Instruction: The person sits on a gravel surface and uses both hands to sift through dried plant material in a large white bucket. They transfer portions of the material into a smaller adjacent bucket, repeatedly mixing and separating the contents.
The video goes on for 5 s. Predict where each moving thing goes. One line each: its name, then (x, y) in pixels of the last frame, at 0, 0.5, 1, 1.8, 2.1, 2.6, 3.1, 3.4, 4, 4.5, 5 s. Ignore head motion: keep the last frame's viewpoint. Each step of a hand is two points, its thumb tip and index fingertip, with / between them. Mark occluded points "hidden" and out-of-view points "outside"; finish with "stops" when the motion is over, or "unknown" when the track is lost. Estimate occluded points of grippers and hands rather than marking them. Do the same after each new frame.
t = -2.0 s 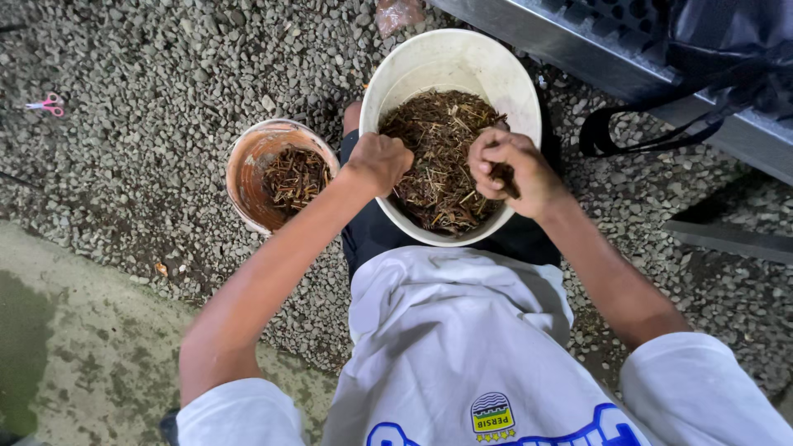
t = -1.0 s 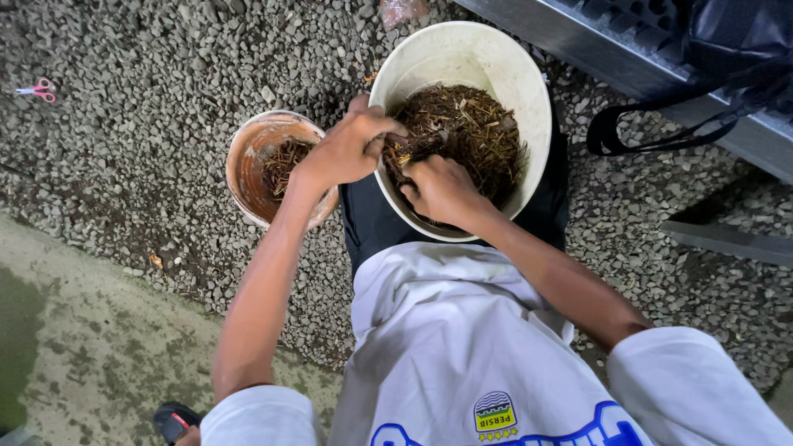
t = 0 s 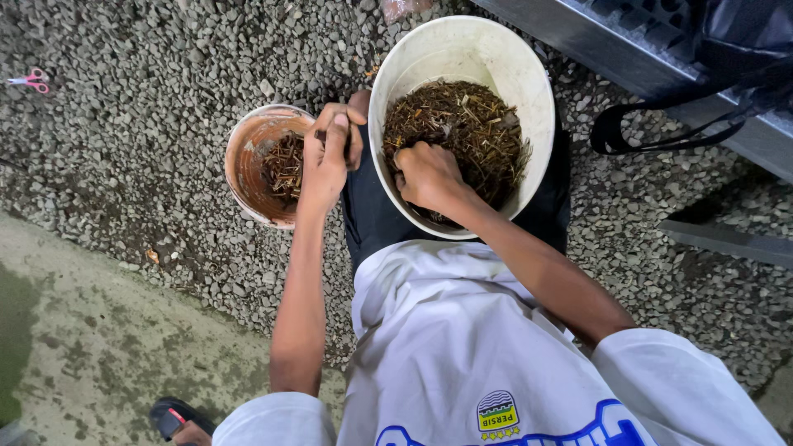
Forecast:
handful of dried twigs: (326, 136) (322, 145) (315, 149) (303, 157) (243, 165) (276, 163) hidden hidden hidden hidden hidden
left hand: (338, 116)/(360, 126) (335, 123)/(355, 136) (423, 140)/(406, 140) (321, 158)/(328, 158) (261, 167)/(254, 149) (289, 154)/(283, 137) (430, 191)/(431, 178) (435, 193)/(437, 167) (432, 184)/(430, 175) (388, 175)/(412, 161) (387, 164)/(403, 146)
right hand: (402, 181)/(409, 171) (416, 167)/(415, 164) (468, 115)/(472, 134) (418, 129)/(422, 141) (257, 153)/(261, 171) (454, 126)/(467, 127) (488, 205)/(476, 184) (507, 179)/(499, 165) (489, 150)/(502, 145) (474, 143)/(475, 136) (434, 188)/(431, 179)

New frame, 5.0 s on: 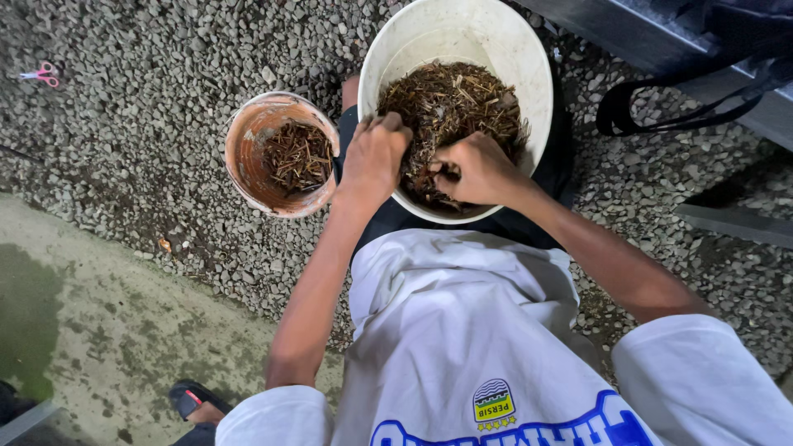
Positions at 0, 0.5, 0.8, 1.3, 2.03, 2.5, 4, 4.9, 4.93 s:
handful of dried twigs: (406, 166) (407, 166) (408, 167) (368, 155) (364, 147) (380, 166) hidden hidden hidden
left hand: (391, 155)/(407, 137) (420, 176)/(418, 162) (411, 170)/(410, 157) (381, 149)/(394, 129) (373, 138)/(389, 127) (380, 164)/(394, 164) (412, 190)/(407, 183) (319, 122)/(330, 133) (309, 124)/(321, 136)
right hand: (441, 179)/(438, 170) (471, 121)/(474, 129) (437, 161)/(434, 156) (420, 176)/(416, 166) (413, 186)/(406, 175) (461, 122)/(471, 140) (487, 113)/(498, 128) (421, 190)/(411, 183) (419, 190)/(409, 182)

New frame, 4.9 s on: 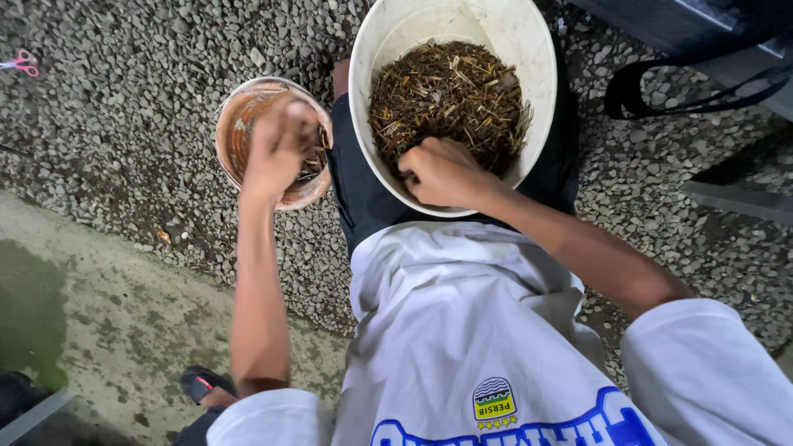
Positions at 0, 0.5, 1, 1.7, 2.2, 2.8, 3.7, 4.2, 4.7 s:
large white bucket: (452, 99) (452, 99) (452, 99) (452, 99) (452, 99) (460, 84) (453, 96) (462, 68) (461, 74)
left hand: (302, 113)/(314, 126) (253, 157)/(256, 154) (293, 188)/(295, 184) (310, 155)/(315, 155) (356, 164)/(354, 159) (377, 105)/(356, 70) (383, 90)/(389, 98) (379, 71)/(387, 81) (381, 65)/(387, 71)
right hand: (416, 181)/(405, 173) (416, 147)/(416, 148) (259, 147)/(235, 93) (415, 142)/(408, 137) (283, 153)/(274, 109) (550, 74)/(555, 92) (539, 55)/(532, 87) (557, 66)/(545, 95) (556, 54)/(540, 84)

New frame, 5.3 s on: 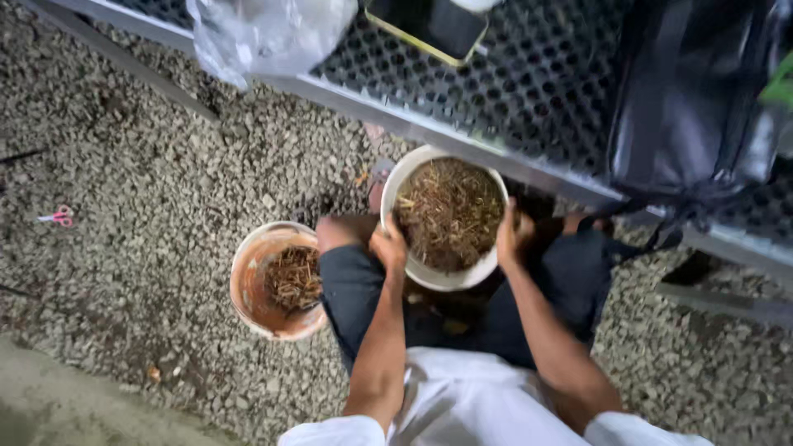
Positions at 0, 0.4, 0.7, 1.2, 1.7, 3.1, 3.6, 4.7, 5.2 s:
large white bucket: (445, 218) (446, 252) (478, 293) (470, 279) (457, 272) stops
left hand: (386, 219)/(390, 227) (383, 249)/(384, 255) (394, 283)/(395, 289) (388, 268)/(367, 252) (426, 277)/(423, 259) (435, 297)/(430, 279) (446, 297)/(443, 278) (399, 276)/(420, 252) (383, 250)/(399, 248)
right hand: (510, 206)/(507, 232) (525, 237)/(523, 256) (571, 281)/(589, 312) (495, 280)/(472, 272) (477, 264)/(462, 255) (455, 288)/(452, 281) (488, 279)/(486, 270) (455, 288)/(444, 282) (453, 301)/(451, 300)

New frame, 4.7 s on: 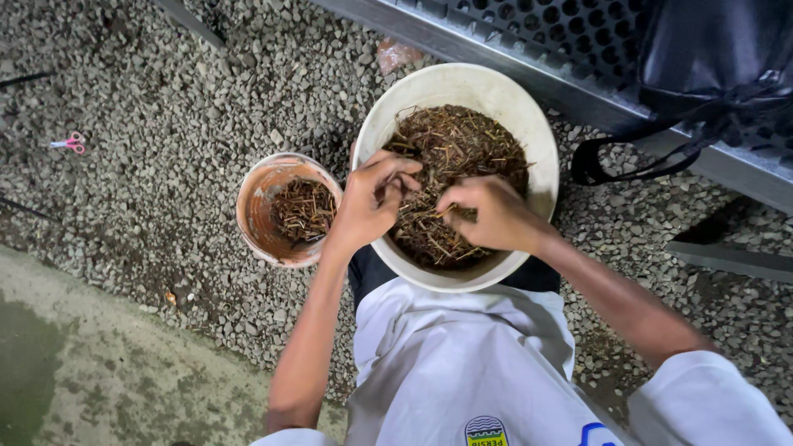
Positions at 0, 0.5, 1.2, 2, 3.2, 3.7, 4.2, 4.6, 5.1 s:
handful of dried twigs: hidden hidden hidden hidden (542, 158) (527, 153) (539, 150) (521, 142) (518, 136)
left hand: (391, 193)/(417, 169) (376, 158)/(394, 159) (325, 171)/(326, 161) (289, 185)/(287, 180) (414, 147)/(410, 145) (420, 149)/(416, 141) (432, 146)/(442, 131) (440, 149)/(449, 132) (434, 145)/(431, 128)
right hand: (450, 216)/(440, 208) (446, 232)/(444, 230) (438, 144)/(432, 141) (402, 148)/(400, 155) (539, 123)/(532, 140) (535, 119)/(520, 129) (538, 116)/(547, 140) (513, 104)/(512, 121) (464, 158)/(479, 154)

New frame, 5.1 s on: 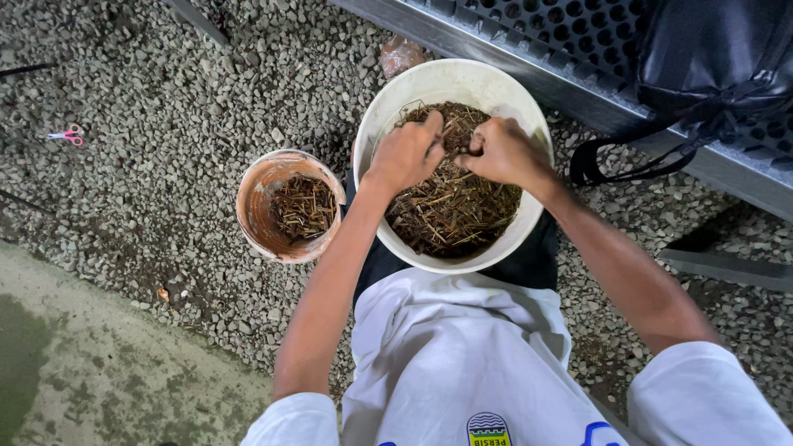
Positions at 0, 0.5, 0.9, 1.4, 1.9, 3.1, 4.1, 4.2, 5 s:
large white bucket: (452, 166) (452, 166) (452, 166) (452, 166) (452, 166) (452, 166) (413, 173) (406, 172) (368, 172)
handful of dried twigs: (519, 139) (517, 134) (526, 136) (538, 138) (551, 140) hidden hidden hidden hidden
left hand: (434, 148)/(431, 130) (424, 127)/(445, 117) (410, 96)/(412, 113) (427, 137)/(444, 135) (454, 178)/(460, 163) (273, 214)/(260, 199) (321, 195)/(322, 203) (315, 210)/(321, 226) (296, 213)/(316, 226)
right hand: (463, 161)/(478, 157) (511, 116)/(508, 123) (476, 182)/(468, 176) (514, 149)/(519, 157) (546, 109)/(542, 139) (274, 188)/(271, 158) (515, 111)/(535, 138) (513, 90)/(530, 117) (455, 93)/(476, 118)

